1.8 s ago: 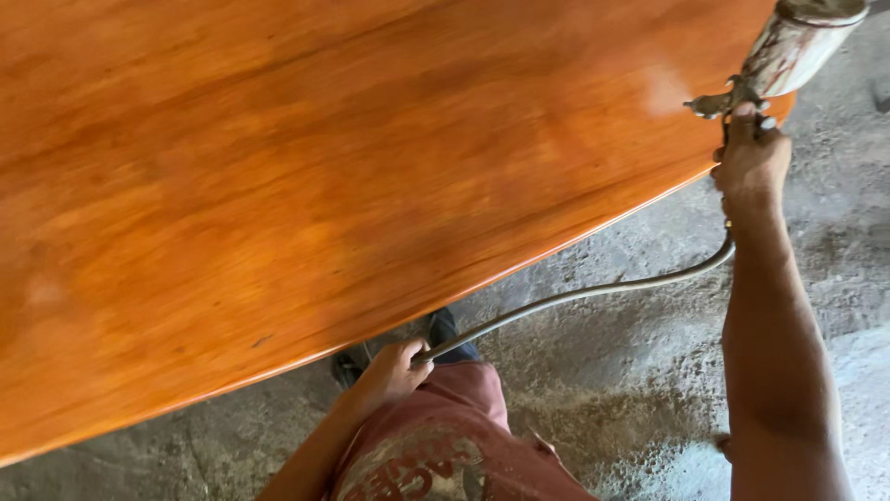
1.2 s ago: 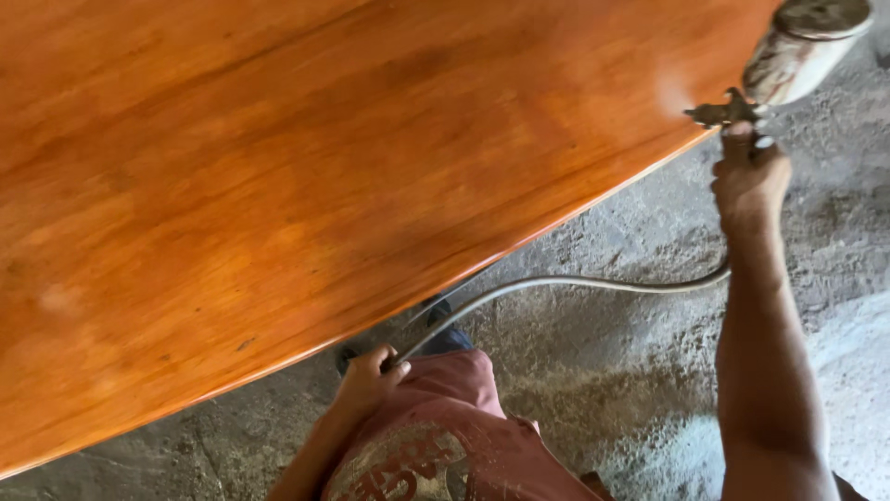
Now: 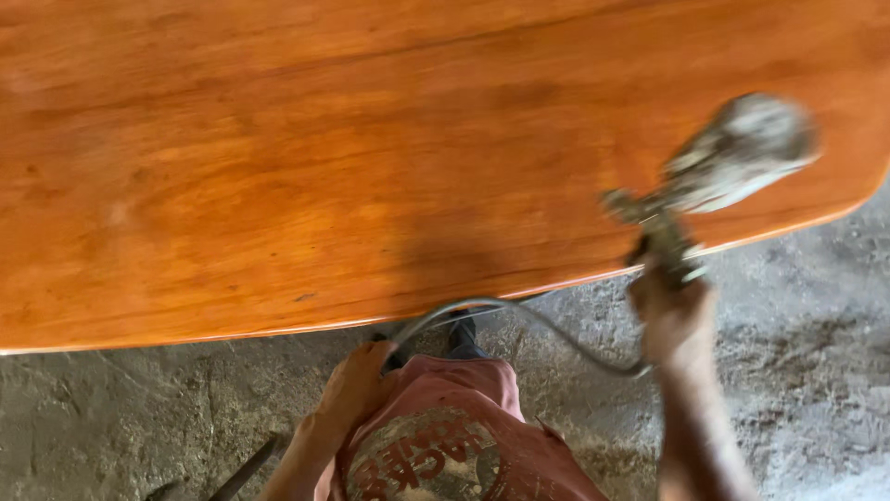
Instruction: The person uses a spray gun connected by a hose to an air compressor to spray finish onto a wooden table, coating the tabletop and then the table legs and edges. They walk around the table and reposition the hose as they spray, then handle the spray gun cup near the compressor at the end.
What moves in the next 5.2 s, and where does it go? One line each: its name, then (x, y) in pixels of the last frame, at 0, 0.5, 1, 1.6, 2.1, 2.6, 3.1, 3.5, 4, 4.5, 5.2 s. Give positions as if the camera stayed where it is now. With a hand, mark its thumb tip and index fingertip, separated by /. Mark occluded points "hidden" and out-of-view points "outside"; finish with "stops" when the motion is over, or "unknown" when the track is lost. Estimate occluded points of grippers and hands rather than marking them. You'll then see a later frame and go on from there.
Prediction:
metal spray gun with cup: (665, 209) (380, 321) (391, 296) (540, 31) outside (625, 0) (666, 13) (639, 77) (660, 96) (673, 197) (473, 102)
grey air hose: (508, 305) (471, 333) (503, 317) (536, 276) (525, 248) (533, 249) (550, 258) (551, 281) (561, 291) (581, 328) (473, 273)
left hand: (420, 366)/(401, 357) (411, 396)/(400, 376) (407, 377)/(397, 353) (440, 323)/(428, 316) (413, 336)/(403, 335) (423, 335)/(415, 328) (431, 335)/(426, 321) (436, 334)/(428, 325) (443, 337)/(435, 331) (467, 339)/(458, 331) (386, 352)/(381, 346)
right hand: (657, 257)/(638, 250) (417, 386)/(414, 363) (433, 357)/(435, 352) (588, 76)/(548, 85) (617, 1)/(615, 54) (634, 1)/(628, 54) (671, 14)/(664, 63) (662, 79)/(644, 118) (685, 105)/(662, 135) (711, 219)/(682, 237) (487, 117)/(493, 140)

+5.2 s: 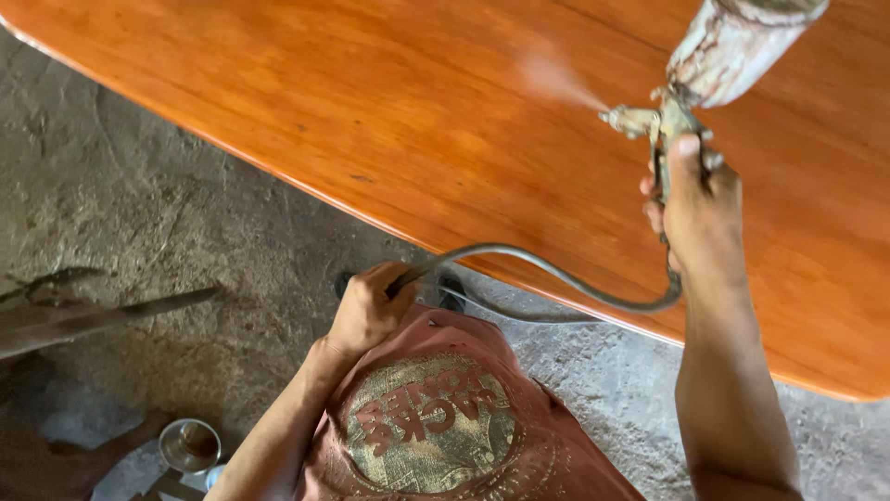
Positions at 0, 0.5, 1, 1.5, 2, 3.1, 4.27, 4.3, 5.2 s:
metal spray gun with cup: (676, 111) (678, 82) (649, 20) (755, 38) outside outside outside outside (794, 492)
grey air hose: (542, 264) (526, 258) (501, 224) (550, 225) (690, 286) (779, 391) (712, 447) (709, 453) (618, 471)
left hand: (415, 284)/(413, 276) (398, 286)/(393, 275) (378, 275)/(373, 270) (412, 266)/(406, 261) (546, 296)/(526, 301) (628, 368)/(620, 355) (594, 383)/(591, 376) (591, 382)/(588, 375) (533, 366)/(536, 356)
right hand: (686, 133)/(657, 159) (687, 97)/(656, 128) (667, 22)/(633, 63) (776, 37)/(729, 87) outside outside outside/(886, 431) outside/(878, 430) outside

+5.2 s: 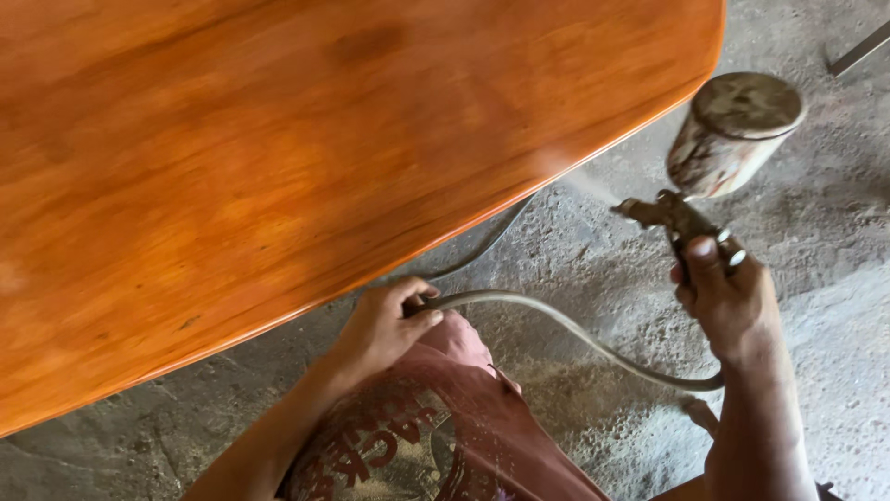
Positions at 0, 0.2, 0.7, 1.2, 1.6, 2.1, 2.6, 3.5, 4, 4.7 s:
metal spray gun with cup: (677, 209) (599, 255) (721, 142) (499, 302) (396, 390) (507, 353) (411, 295) (121, 399) outside (195, 430)
grey air hose: (563, 320) (528, 346) (521, 323) (417, 384) (339, 442) (362, 411) (346, 387) (161, 460) (96, 458) (205, 478)
left hand: (437, 314)/(437, 302) (392, 335)/(387, 310) (377, 370)/(379, 349) (293, 377)/(291, 359) (217, 421)/(219, 402) (227, 431)/(229, 413) (220, 416)/(218, 399) (30, 478)/(44, 477) outside (111, 489)/(108, 488)
right hand: (704, 239)/(679, 274) (641, 295)/(611, 314) (727, 144)/(701, 168) (511, 340)/(509, 343) (399, 440)/(412, 427) (486, 381)/(504, 370) (414, 341)/(434, 339) (111, 449)/(162, 438) outside (171, 469)/(221, 466)

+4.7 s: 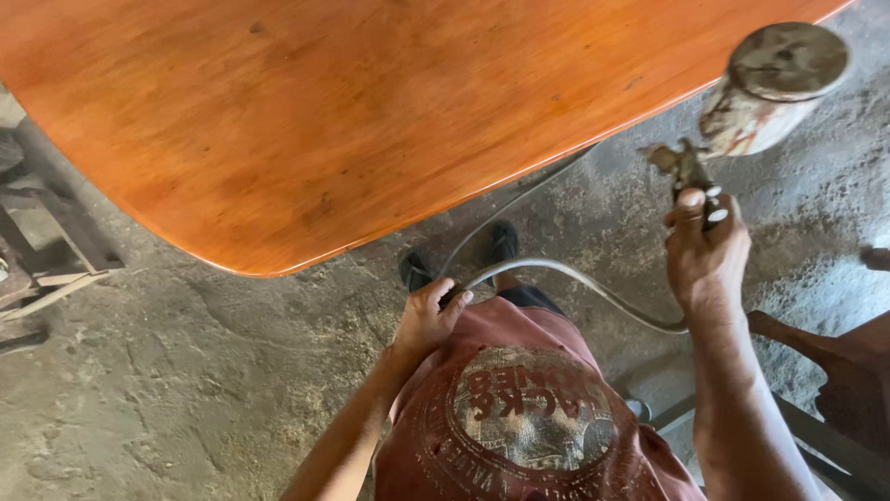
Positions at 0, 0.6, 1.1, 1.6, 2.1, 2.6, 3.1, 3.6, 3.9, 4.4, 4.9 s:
metal spray gun with cup: (691, 161) (746, 146) (533, 218) (405, 231) (451, 201) (430, 288) (486, 220) (318, 269) (432, 234) (239, 273) (438, 169)
grey air hose: (570, 271) (599, 266) (506, 272) (456, 281) (497, 280) (468, 298) (465, 300) (389, 314) (457, 325) (358, 316) (461, 292)
left hand: (467, 294)/(454, 298) (490, 289)/(477, 284) (422, 294)/(417, 289) (386, 302)/(383, 297) (404, 291)/(407, 291) (410, 311)/(410, 311) (398, 304)/(392, 297) (326, 326)/(325, 319) (379, 318)/(371, 311) (318, 327)/(319, 315) (379, 305)/(377, 299)
right hand: (693, 188)/(684, 210) (745, 166)/(738, 190) (563, 264)/(564, 262) (436, 266)/(450, 265) (473, 235)/(485, 246) (472, 324)/(483, 316) (509, 258)/(510, 262) (342, 314)/(361, 301) (433, 284)/(452, 289) (264, 324)/(296, 311) (441, 203)/(456, 204)

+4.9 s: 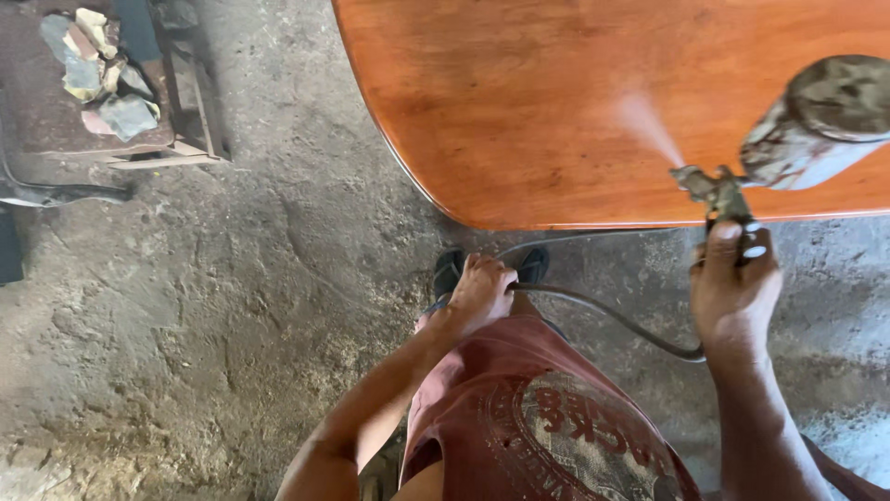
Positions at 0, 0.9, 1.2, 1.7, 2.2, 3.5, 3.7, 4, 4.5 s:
metal spray gun with cup: (727, 189) (611, 137) (734, 129) (489, 101) (712, 90) (753, 36) (767, 25) outside outside
grey air hose: (605, 310) (550, 279) (594, 271) (483, 252) (593, 257) (624, 225) (624, 211) (534, 201) (516, 197)
left hand: (510, 292)/(510, 286) (454, 289)/(459, 292) (496, 276)/(497, 274) (413, 291)/(420, 282) (498, 284)/(505, 279) (542, 275)/(541, 270) (550, 261)/(542, 253) (484, 272)/(478, 275) (479, 267)/(472, 275)
right hand: (728, 222)/(714, 228) (620, 172)/(610, 182) (723, 150)/(716, 176) (510, 137)/(501, 143) (722, 115)/(697, 131) (760, 53)/(735, 91) (760, 28)/(736, 68) (594, 11)/(582, 50) outside/(540, 36)

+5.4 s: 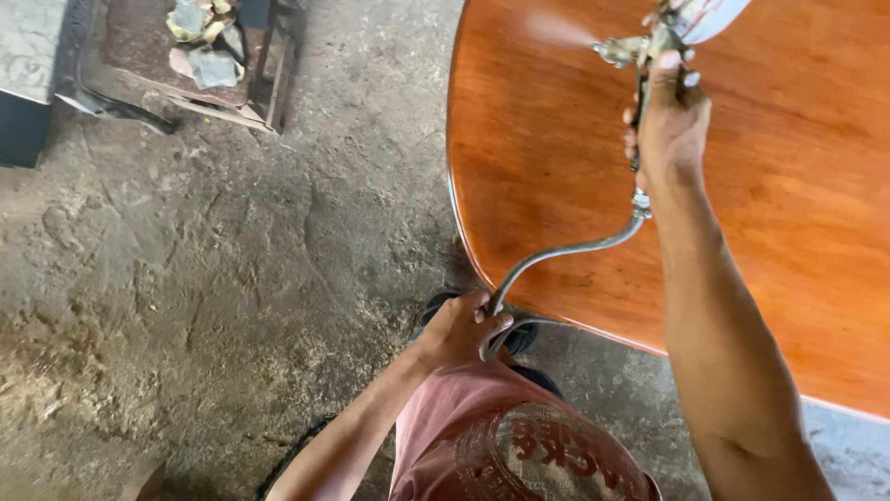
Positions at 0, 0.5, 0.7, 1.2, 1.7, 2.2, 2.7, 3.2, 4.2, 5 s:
metal spray gun with cup: (663, 42) (784, 159) (697, 159) (811, 258) (665, 316) (845, 412) outside (764, 192) (831, 140) outside
grey air hose: (556, 252) (617, 310) (572, 312) (623, 364) (576, 398) (583, 413) (654, 361) (648, 300) (698, 286) (799, 326)
left hand: (507, 320)/(490, 321) (547, 337)/(527, 328) (504, 341)/(498, 330) (547, 359)/(539, 341) (518, 368)/(516, 353) (513, 345)/(513, 340) (503, 332)/(493, 322) (566, 371)/(554, 385) (610, 368)/(596, 370) (681, 364)/(663, 360)
right hand: (670, 47)/(646, 92) (781, 167)/(746, 195) (715, 186)/(672, 199) (804, 271)/(767, 277) (671, 367)/(639, 357) (815, 448)/(813, 412) outside (767, 221)/(735, 220) (842, 163)/(795, 180) outside

